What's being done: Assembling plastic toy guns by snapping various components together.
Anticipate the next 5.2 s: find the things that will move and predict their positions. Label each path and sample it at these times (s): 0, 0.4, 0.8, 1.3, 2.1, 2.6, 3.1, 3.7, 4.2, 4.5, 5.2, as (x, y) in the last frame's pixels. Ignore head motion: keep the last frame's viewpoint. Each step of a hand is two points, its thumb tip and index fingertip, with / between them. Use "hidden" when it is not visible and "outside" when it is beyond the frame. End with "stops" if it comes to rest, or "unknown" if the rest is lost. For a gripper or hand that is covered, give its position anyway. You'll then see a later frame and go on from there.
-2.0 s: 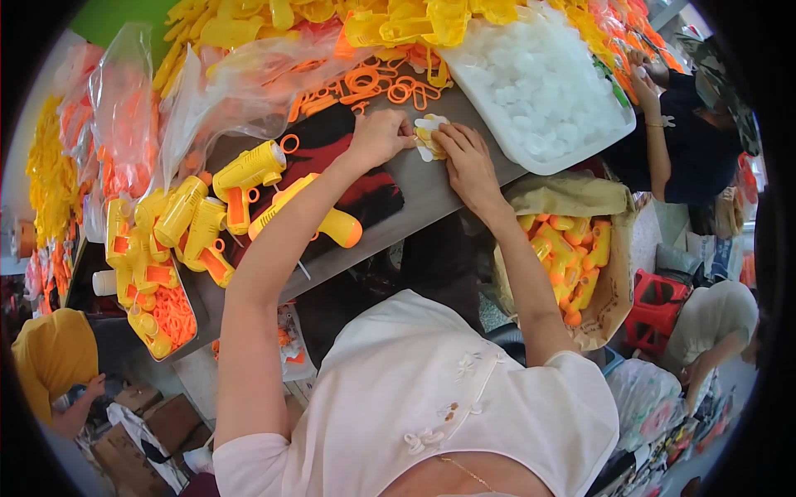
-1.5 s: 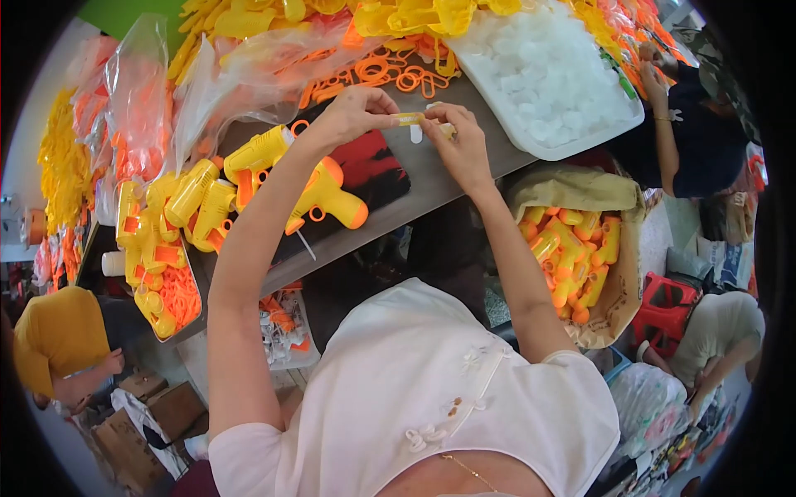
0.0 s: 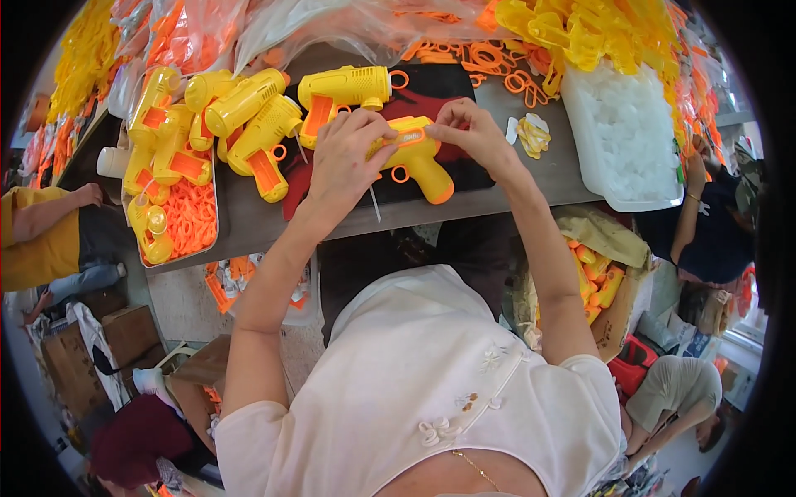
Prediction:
yellow toy gun: (400, 145) (397, 146) (404, 145) (403, 146) (404, 147) (413, 152) (574, 274) hidden hidden hidden hidden
yellow toy gun: (340, 91) (340, 91) (340, 91) (340, 91) (340, 91) (340, 91) (340, 91) (358, 78) (361, 131) (403, 132) (411, 121)
orange nozzle collar: hidden hidden hidden hidden hidden hidden hidden hidden (471, 62) (439, 115) (441, 101)
left hand: (393, 150)/(389, 138) (394, 151)/(388, 136) (394, 154)/(395, 138) (393, 154)/(400, 144) (391, 156)/(403, 143) (388, 158)/(396, 151) (334, 87)/(338, 50) (361, 97)/(367, 42) (390, 156)/(365, 98) (423, 157)/(410, 95) (427, 149)/(412, 92)
right hand: (429, 135)/(436, 129) (417, 160)/(399, 142) (438, 150)/(425, 127) (425, 131)/(419, 119) (416, 132)/(411, 121) (420, 164)/(424, 129) (583, 297)/(589, 297) (495, 143)/(492, 130) (483, 64)/(472, 58) (435, 73)/(416, 83) (427, 86)/(418, 76)

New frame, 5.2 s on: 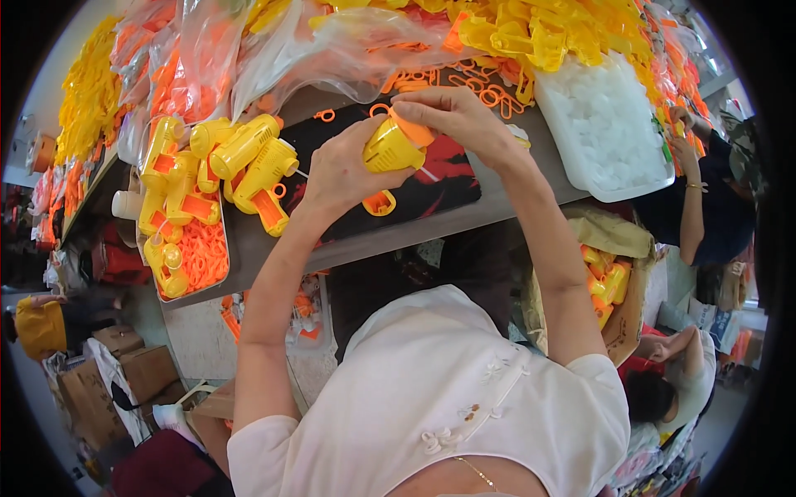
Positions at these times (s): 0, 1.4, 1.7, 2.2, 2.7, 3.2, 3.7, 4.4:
yellow toy gun: (391, 149) (391, 150) (391, 149) (400, 187) (376, 169) (326, 213) (363, 131) (387, 143)
orange nozzle collar: (413, 127) (409, 132) (412, 134) (426, 182) (390, 153) (296, 170) (334, 102) (344, 116)
left hand: (408, 172)/(388, 123) (407, 174)/(390, 120) (408, 173)/(390, 119) (410, 201)/(418, 144) (386, 190)/(376, 126) (282, 204)/(327, 172) (392, 142)/(325, 101) (357, 183)/(320, 131)
right hand: (396, 115)/(391, 107) (395, 123)/(402, 114) (397, 118)/(404, 114) (396, 123)/(385, 138) (381, 95)/(373, 117) (403, 86)/(387, 79) (389, 163)/(392, 151) (393, 175)/(399, 126)

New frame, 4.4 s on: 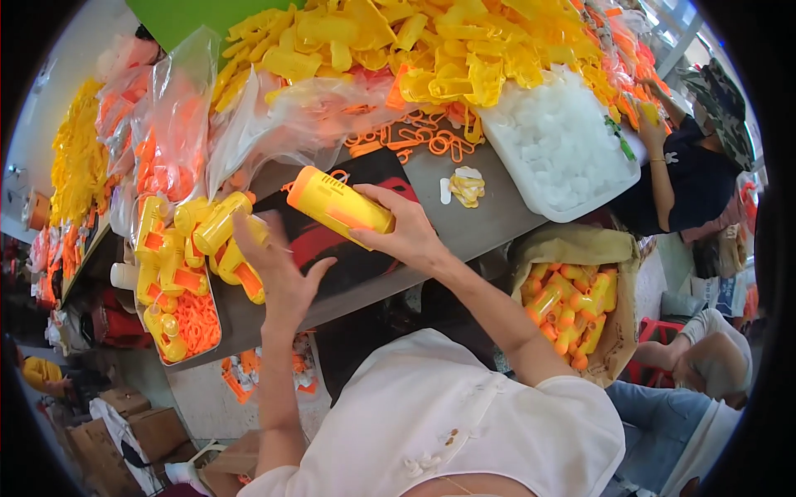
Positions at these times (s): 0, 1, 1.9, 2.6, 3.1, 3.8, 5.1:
yellow toy gun: (342, 206) (329, 231) stops
orange nozzle collar: (301, 186) (300, 263) stops
clear bag of orange parts: (174, 130) (174, 130) (174, 130) (174, 130) (174, 130) (194, 140) (204, 145)
metal bowl of orange collars: hidden hidden (411, 282) (419, 297) (409, 292) stops
left hand: (321, 247)/(278, 207) (303, 314)/(298, 306) (376, 341)/(373, 326) (394, 337)/(394, 310) (121, 244)/(123, 232) (151, 142)/(138, 141) (166, 143)/(147, 127)
right hand: (350, 236)/(350, 189) (415, 314)/(403, 308) (412, 312)/(404, 300) (406, 282)/(407, 269) (445, 336)/(427, 312) (452, 252)/(452, 249) (445, 258)/(447, 255)

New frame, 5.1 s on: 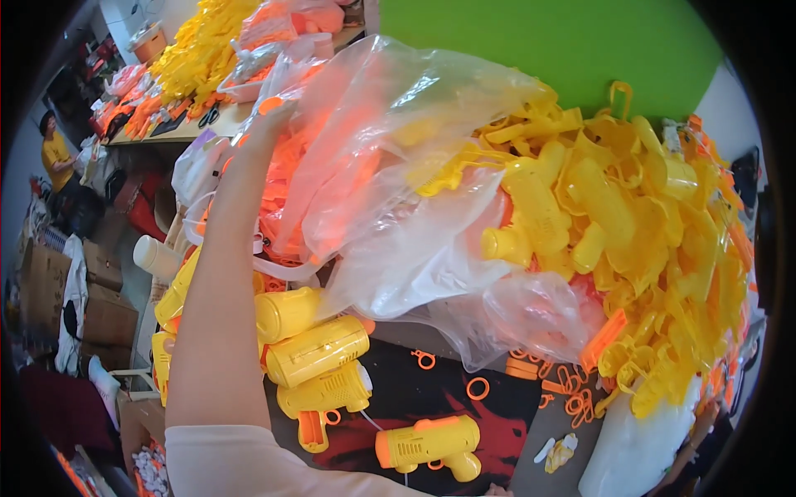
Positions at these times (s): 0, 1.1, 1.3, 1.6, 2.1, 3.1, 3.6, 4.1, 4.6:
yellow toy gun: (430, 444) (430, 444) (430, 444) (439, 438) (444, 432) (451, 472) (455, 480) outside (424, 487)
clear bag of orange parts: (342, 155) (306, 138) stops
handful of orange round caps: (271, 107) (568, 390) (571, 390) (570, 404) stops
orange round cap: hidden hidden hidden hidden (564, 374) (477, 460) (478, 475) (460, 481) (440, 487)
left hand: (301, 118)/(292, 80) (546, 406)/(582, 374) (556, 387)/(590, 356) (464, 412)/(471, 371) (431, 449)/(441, 386) (453, 481)/(476, 456) (451, 480)/(480, 467) (443, 495)/(478, 486) (426, 496)/(438, 480)
right hand: (493, 487)/(496, 486) (498, 472)/(498, 469) (521, 468)/(524, 462) (542, 442)/(552, 435) (551, 394)/(554, 389) (496, 450)/(492, 440) (455, 495)/(489, 462) (471, 489)/(466, 479) (520, 326)/(524, 322)

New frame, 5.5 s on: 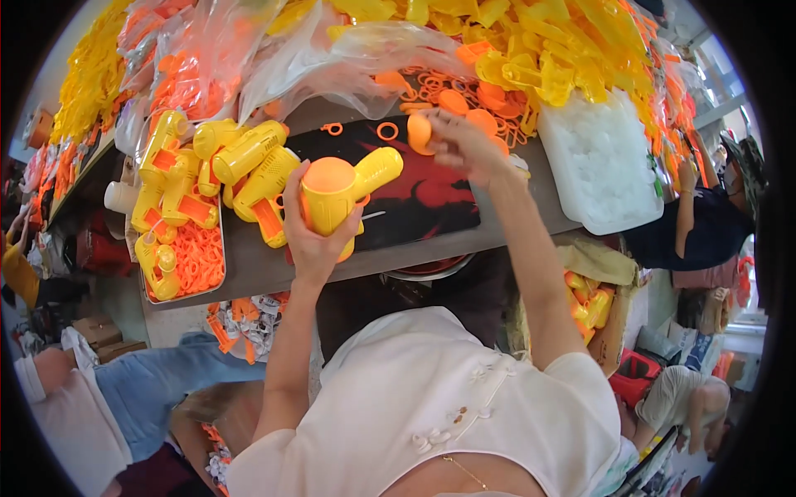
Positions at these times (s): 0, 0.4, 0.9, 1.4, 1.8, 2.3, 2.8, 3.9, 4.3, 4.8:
yellow toy gun: (333, 199) (370, 197) (385, 216) (401, 228) (326, 262) (335, 219) (344, 206) (396, 187) (397, 177) (384, 192)
orange nozzle collar: hidden hidden hidden hidden (292, 224) (318, 173) (347, 172) (387, 160) (390, 148) (412, 180)
orange round cap: (328, 175) (372, 173) (385, 185) (425, 261) hidden hidden hidden hidden hidden hidden
orange round cap: (420, 132) (392, 139) (352, 151) stops
thin orange ring: (387, 130) (387, 130) (387, 130) (387, 130) (387, 130) (397, 174) (415, 179) hidden hidden hidden
left hand: (357, 212)/(304, 167) (391, 213)/(351, 154) (408, 231)/(371, 171) (395, 247)/(375, 199) (300, 234)/(310, 222) (333, 190)/(316, 167) (372, 198)/(345, 159) (423, 190)/(381, 140) (418, 170)/(387, 128) (394, 211)/(385, 153)
right hand: (429, 114)/(412, 115) (437, 150)/(409, 160) (432, 147)/(394, 164) (454, 215)/(451, 222) (388, 140)/(392, 133) (397, 185)/(404, 167) (415, 190)/(422, 160) (425, 182)/(408, 165) (428, 170)/(408, 164) (502, 135)/(506, 136)

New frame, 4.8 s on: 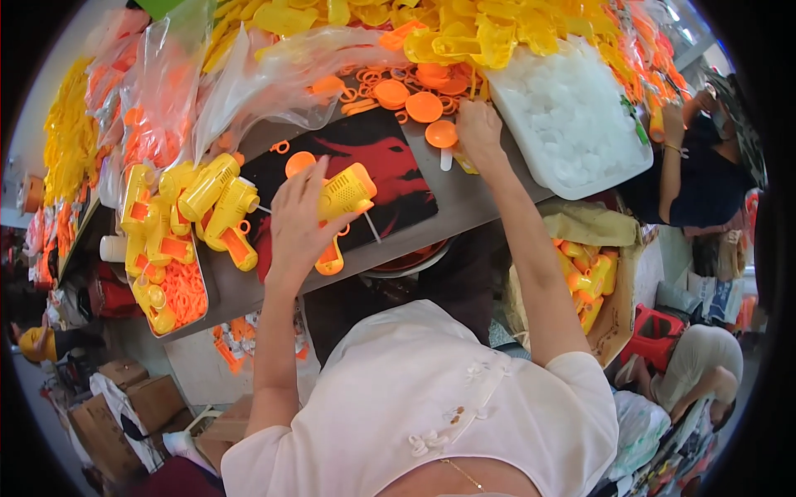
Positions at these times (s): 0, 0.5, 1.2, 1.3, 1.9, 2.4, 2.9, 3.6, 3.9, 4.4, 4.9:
orange nozzle collar: (364, 180) (375, 170) (379, 175) (380, 175) (374, 177) (372, 178) (376, 172) hidden hidden hidden hidden
small label sticker: hidden hidden hidden hidden (473, 142) (470, 146) (462, 143) (382, 172) (354, 189) (344, 194) hidden
left hand: (349, 215)/(325, 161) (333, 219)/(313, 188) (311, 210)/(311, 191) (311, 211)/(311, 192) (308, 208)/(307, 188) (309, 208)/(307, 188) (459, 149)/(465, 128) (322, 214)/(313, 195) (325, 213)/(319, 196) stops
right hand: (458, 111)/(463, 112) (370, 146)/(372, 140) (378, 183)/(376, 175) (468, 159)/(467, 151) (485, 155)/(487, 148) (475, 157)/(485, 152) (469, 152)/(474, 141) (396, 164)/(403, 167) (369, 179)/(383, 174) (361, 186)/(369, 173) (360, 211)/(333, 201)

